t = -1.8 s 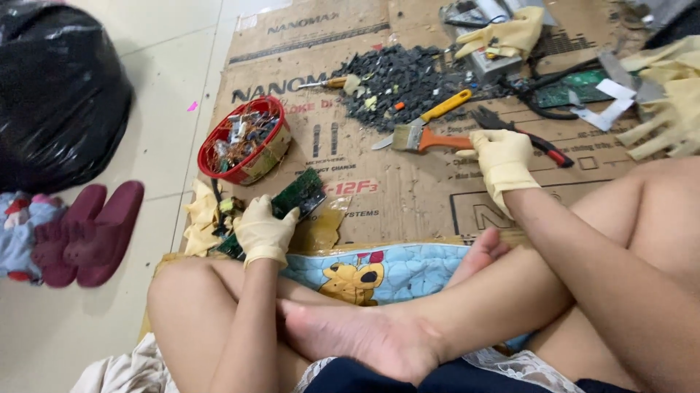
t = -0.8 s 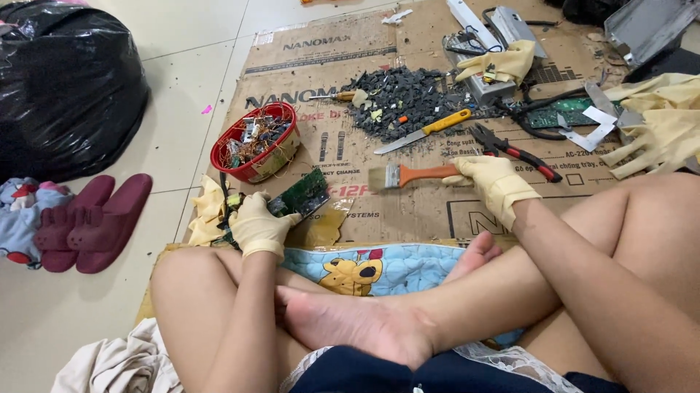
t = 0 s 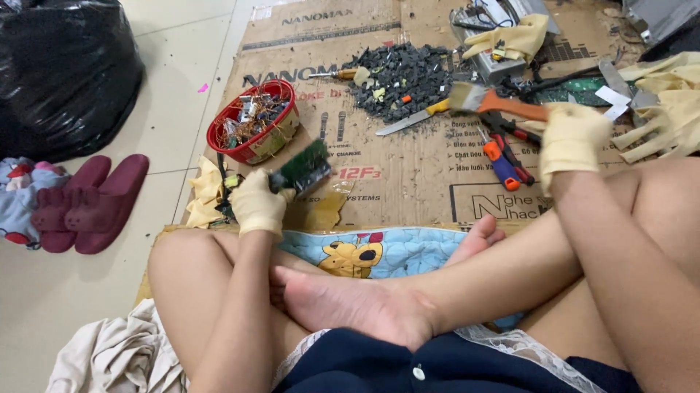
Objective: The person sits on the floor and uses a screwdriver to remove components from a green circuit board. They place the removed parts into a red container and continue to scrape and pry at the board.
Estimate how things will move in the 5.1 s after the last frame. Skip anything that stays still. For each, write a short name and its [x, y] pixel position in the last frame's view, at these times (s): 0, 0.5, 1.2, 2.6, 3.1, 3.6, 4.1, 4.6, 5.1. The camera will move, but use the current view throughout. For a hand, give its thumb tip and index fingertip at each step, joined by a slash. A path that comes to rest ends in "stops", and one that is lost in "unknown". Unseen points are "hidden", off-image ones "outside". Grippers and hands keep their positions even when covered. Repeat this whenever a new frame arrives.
green circuit board with metal edge: [289, 179] [379, 192] [399, 196] [398, 204] [401, 204] [401, 203] [402, 202] [400, 202] [402, 197]
orange-handled paintbrush: [501, 104] [524, 122] stops
orange and blue screwdriver: [495, 156] [483, 153] [470, 156] [433, 203] [426, 228] [417, 227] [408, 225] [410, 222] [411, 218]
left hand: [290, 193]/[272, 183] [376, 199]/[369, 185] [402, 194]/[387, 177] [383, 232]/[372, 189] [380, 226]/[378, 187] stops
right hand: [547, 114]/[540, 112] [504, 143]/[501, 145] [472, 177]/[489, 170] [431, 217]/[435, 206] [422, 233]/[423, 222] [413, 231]/[416, 223] [409, 231]/[415, 228] [406, 225]/[409, 234] [412, 218]/[421, 232]

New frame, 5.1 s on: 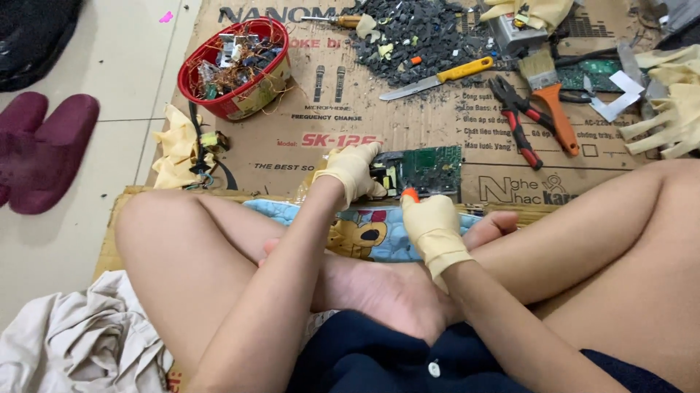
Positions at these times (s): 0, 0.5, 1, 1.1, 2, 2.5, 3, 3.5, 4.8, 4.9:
orange and blue screwdriver: [410, 196] [417, 208] [400, 200] [398, 207] [429, 197] [424, 198] [420, 198] [434, 176] [428, 201] [429, 197]
right hand: [413, 196]/[419, 212] [412, 210]/[420, 216] [400, 205]/[412, 214] [398, 207]/[407, 218] [423, 202]/[433, 205] [387, 203]/[411, 212] [413, 197]/[426, 208] [426, 178]/[438, 192] [416, 201]/[426, 223] [424, 196]/[428, 221]

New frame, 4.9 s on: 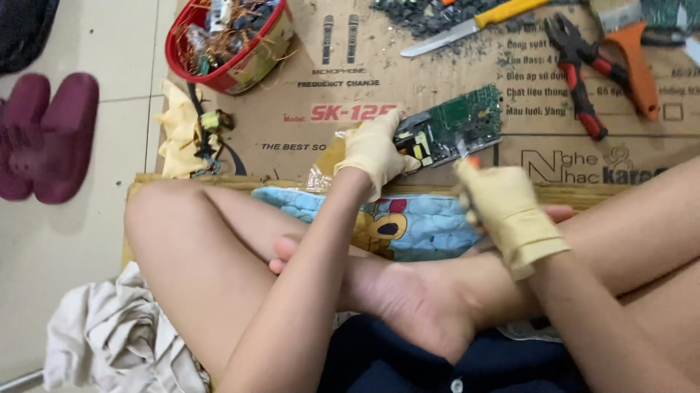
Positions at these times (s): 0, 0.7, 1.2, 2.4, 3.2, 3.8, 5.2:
green circuit board with metal edge: [440, 132] [421, 141] [418, 142] [409, 141] [434, 125] stops
orange and blue screwdriver: [471, 164] [511, 159] [505, 159] [548, 126] [518, 197] [473, 170] [451, 157]
left hand: [414, 166]/[403, 129] [392, 177]/[393, 127] [390, 178]/[390, 129] [382, 168]/[377, 124] [437, 82]/[440, 75] [439, 123]/[454, 112] [388, 111]/[417, 103]
right hand: [466, 163]/[469, 192] [505, 155]/[495, 160] [497, 157]/[487, 161] [540, 135]/[525, 124] [535, 173]/[515, 218] [485, 143]/[468, 186] [454, 130]/[446, 184]

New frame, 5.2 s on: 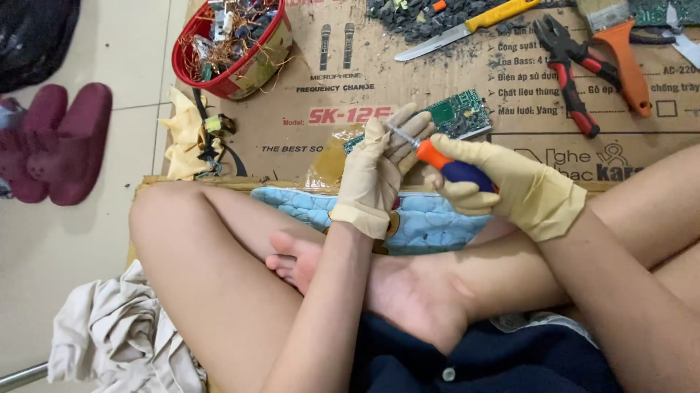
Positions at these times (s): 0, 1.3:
left hand: [378, 118]/[407, 109] [391, 125]/[390, 111]

